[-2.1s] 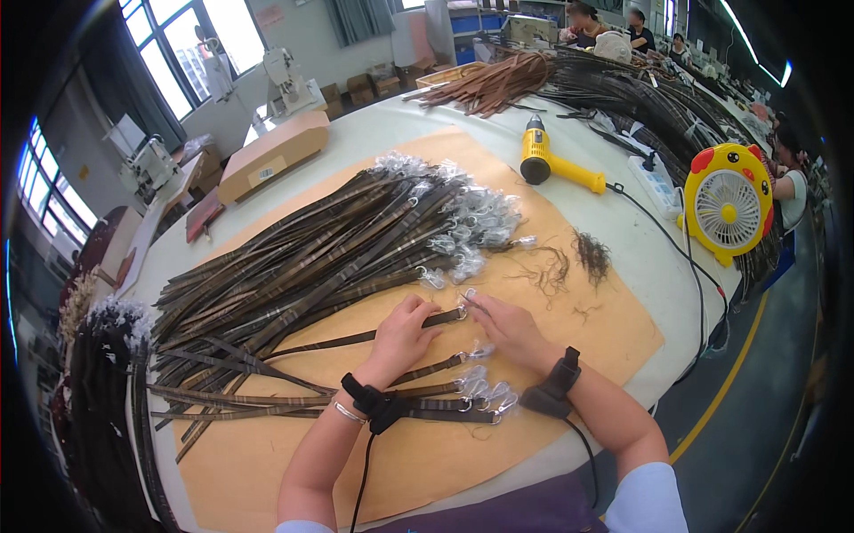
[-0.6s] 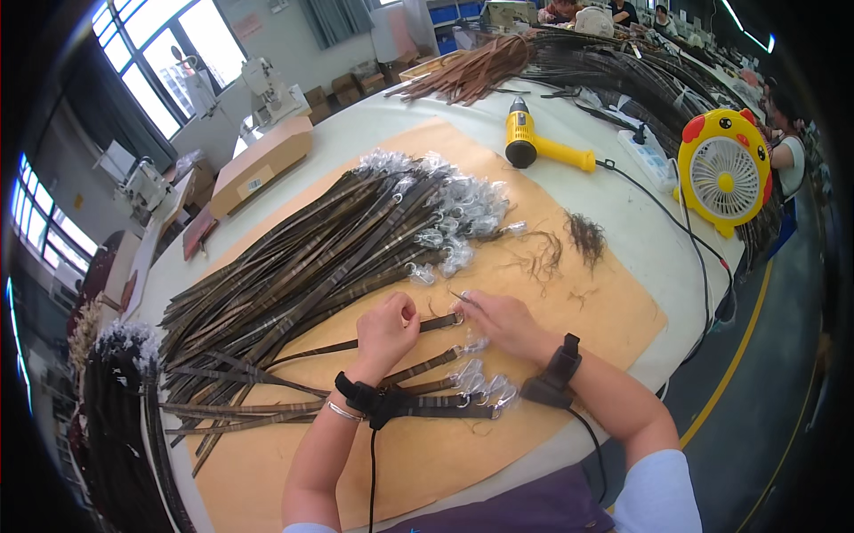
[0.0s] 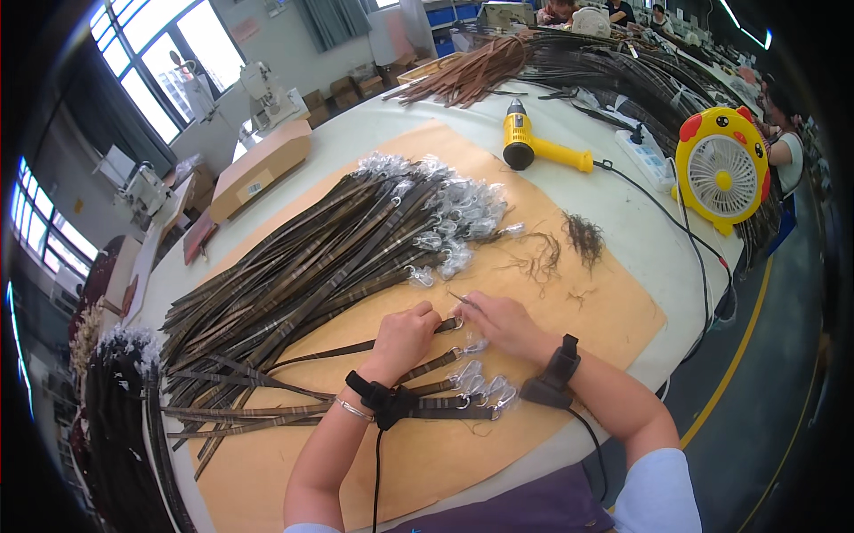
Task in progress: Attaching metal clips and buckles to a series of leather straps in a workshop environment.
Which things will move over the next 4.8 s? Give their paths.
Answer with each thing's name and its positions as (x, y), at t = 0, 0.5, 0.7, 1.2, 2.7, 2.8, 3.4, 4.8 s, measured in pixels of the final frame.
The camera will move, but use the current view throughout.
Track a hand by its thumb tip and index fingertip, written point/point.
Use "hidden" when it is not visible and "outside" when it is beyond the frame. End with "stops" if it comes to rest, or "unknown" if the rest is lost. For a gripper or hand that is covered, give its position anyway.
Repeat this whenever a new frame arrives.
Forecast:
small metal thread snips: (466, 302) (455, 329) (454, 329) (454, 329) (452, 328) (452, 328) (455, 331) (466, 321)
left hand: (438, 325)/(434, 324) (438, 327)/(438, 326) (439, 326)/(437, 324) (441, 324)/(437, 323) (437, 322)/(434, 322) (437, 322)/(434, 322) (412, 305)/(410, 300) (448, 332)/(442, 326)
right hand: (465, 310)/(465, 307) (462, 339)/(467, 325) (461, 341)/(468, 327) (464, 337)/(469, 329) (460, 338)/(461, 328) (460, 337)/(462, 328) (459, 336)/(460, 329) (468, 327)/(468, 320)

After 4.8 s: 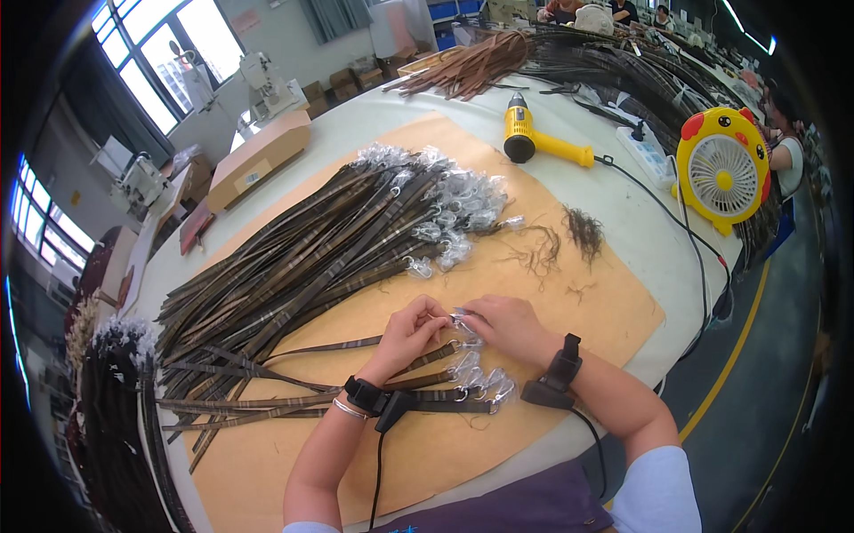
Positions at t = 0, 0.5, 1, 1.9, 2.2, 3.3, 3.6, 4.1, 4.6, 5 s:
small metal thread snips: (466, 313) (460, 320) (455, 321) (453, 324) (451, 321) (482, 258) (458, 303) (448, 324) (459, 303) (457, 310)
brown leather strap with clip: (316, 348) (313, 348) (312, 346) (310, 348) (308, 347) (300, 361) stops
brown leather strap with clip: hidden hidden hidden hidden hidden (325, 274) (319, 296) (347, 328) (324, 356) (325, 355)
left hand: (447, 324)/(441, 317) (445, 329)/(435, 321) (438, 321)/(434, 320) (435, 319)/(431, 320) (433, 318)/(429, 318) (345, 267)/(342, 261) (334, 295)/(335, 296) (386, 313)/(378, 300) (409, 343)/(404, 336) (443, 331)/(430, 325)
right hand: (467, 320)/(468, 312) (463, 330)/(462, 317) (461, 331)/(465, 321) (456, 332)/(468, 328) (453, 331)/(462, 327) (472, 267)/(467, 272) (464, 306)/(464, 307) (451, 331)/(455, 336) (465, 310)/(466, 307) (460, 317)/(457, 305)

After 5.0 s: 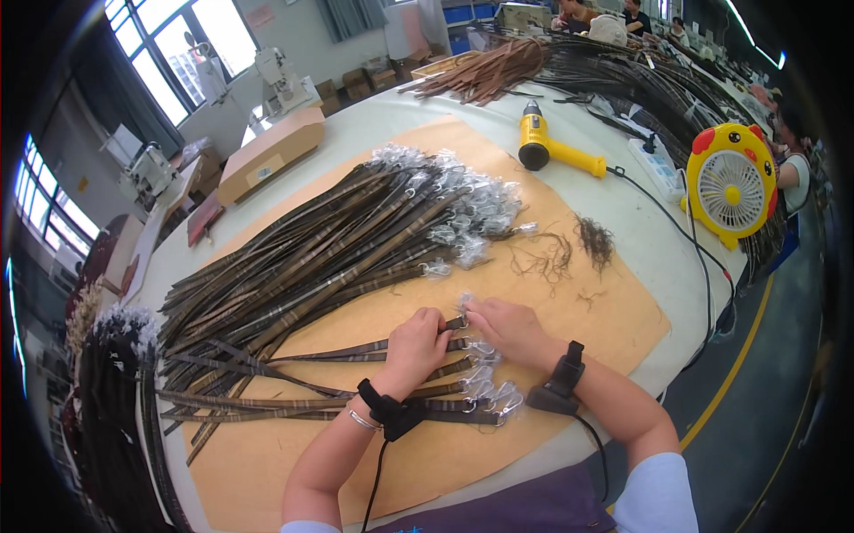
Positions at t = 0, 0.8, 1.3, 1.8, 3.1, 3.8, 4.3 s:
small metal thread snips: (468, 313) (460, 321) (459, 321) (457, 320) (495, 294) (464, 324) (460, 324)
brown leather strap with clip: (334, 353) (338, 349) (338, 348) (339, 347) (333, 331) stops
left hand: (453, 333)/(440, 327) (442, 324)/(440, 322) (438, 320)/(435, 321) (438, 321)/(435, 322) (444, 328)/(434, 316) (450, 318)/(445, 317) (449, 319)/(445, 318)
right hand: (471, 320)/(468, 308) (469, 332)/(463, 317) (468, 332)/(464, 318) (466, 333)/(461, 321) (491, 291)/(494, 287) (468, 333)/(479, 328) (465, 333)/(475, 329)

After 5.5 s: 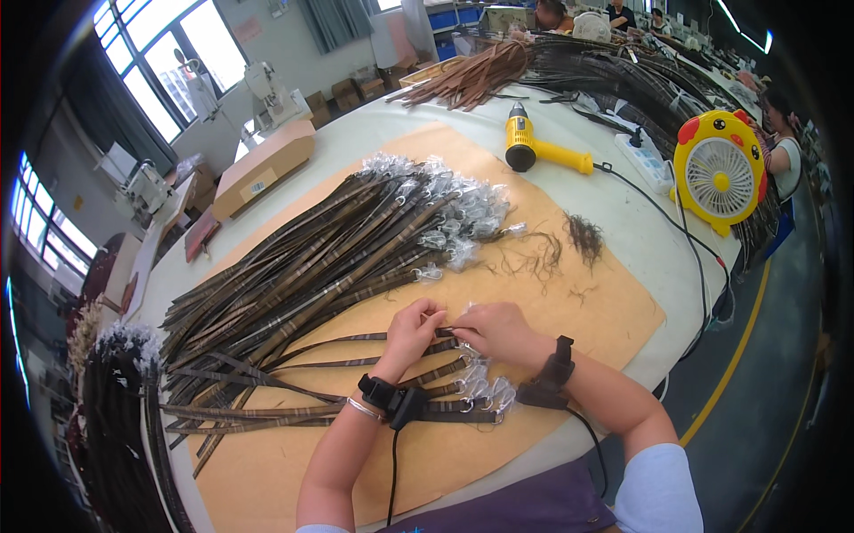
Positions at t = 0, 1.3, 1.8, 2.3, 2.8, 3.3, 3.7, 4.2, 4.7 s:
small metal thread snips: (454, 328) (468, 302) (471, 291) (468, 291) (469, 291) (473, 285) (462, 312) (459, 321) (456, 321)
brown leather strap with clip: hidden (320, 338) (332, 343) (332, 344) (337, 342) stops
left hand: (439, 313)/(439, 312) (405, 315)/(401, 314) (451, 326)/(441, 312) (411, 312)/(405, 309) (449, 323)/(443, 318) (448, 322)/(445, 310) (447, 319)/(444, 318) stops
right hand: (458, 333)/(464, 329) (465, 314)/(466, 312) (470, 301)/(471, 305) (469, 301)/(475, 302) (470, 298)/(474, 302) (473, 294)/(475, 300) (467, 319)/(477, 312) (473, 331)/(475, 325) (467, 330)/(472, 324)

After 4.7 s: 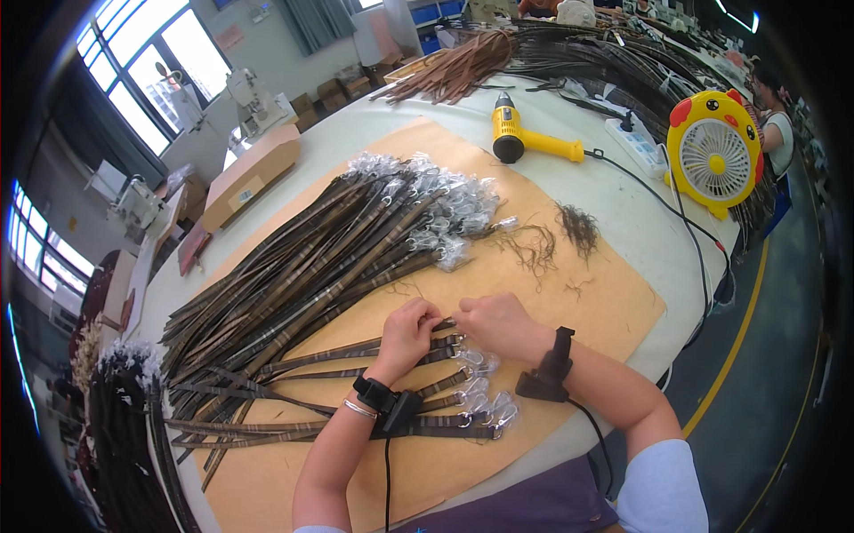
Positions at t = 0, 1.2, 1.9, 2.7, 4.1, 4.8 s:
small metal thread snips: (451, 321) (448, 316) (449, 320) (448, 322) (480, 302) (453, 318)
right hand: (462, 329)/(467, 324) (453, 321)/(455, 318) (455, 328)/(464, 323) (455, 330)/(463, 327) (470, 313)/(473, 298) (459, 329)/(459, 316)

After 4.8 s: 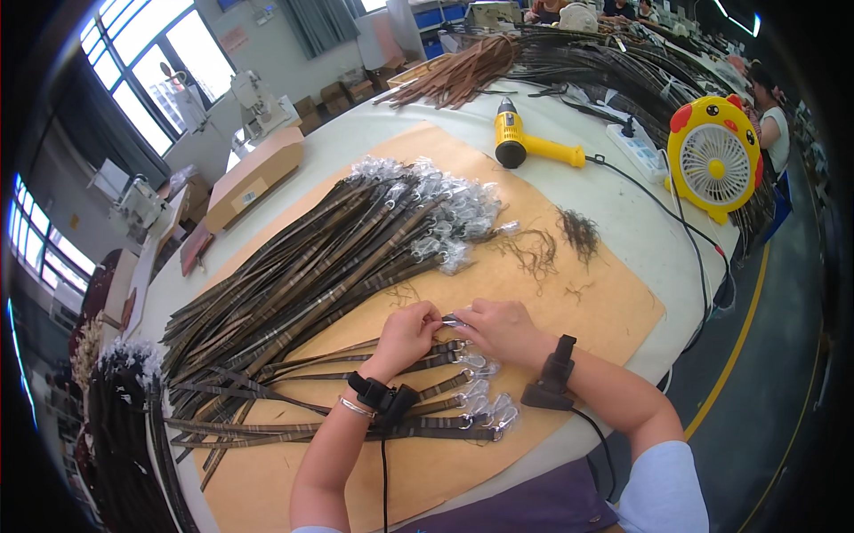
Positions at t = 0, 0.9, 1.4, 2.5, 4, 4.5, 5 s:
small metal thread snips: (454, 321) (452, 324) (448, 321) (414, 299) hidden (486, 268) (505, 273)
brown leather strap with clip: (332, 352) (330, 352) (329, 353) (304, 360) (305, 371) (317, 350) (317, 350)
left hand: (438, 323)/(435, 321) (437, 323)/(434, 321) (436, 320)/(434, 317) (411, 348)/(414, 344) (422, 353)/(419, 349) (379, 273)/(370, 260) (348, 305)/(347, 304)
right hand: (460, 331)/(460, 318) (459, 333)/(456, 322) (457, 331)/(454, 324) (428, 309)/(431, 307) (421, 310)/(406, 299) (497, 275)/(492, 263) (500, 280)/(496, 276)

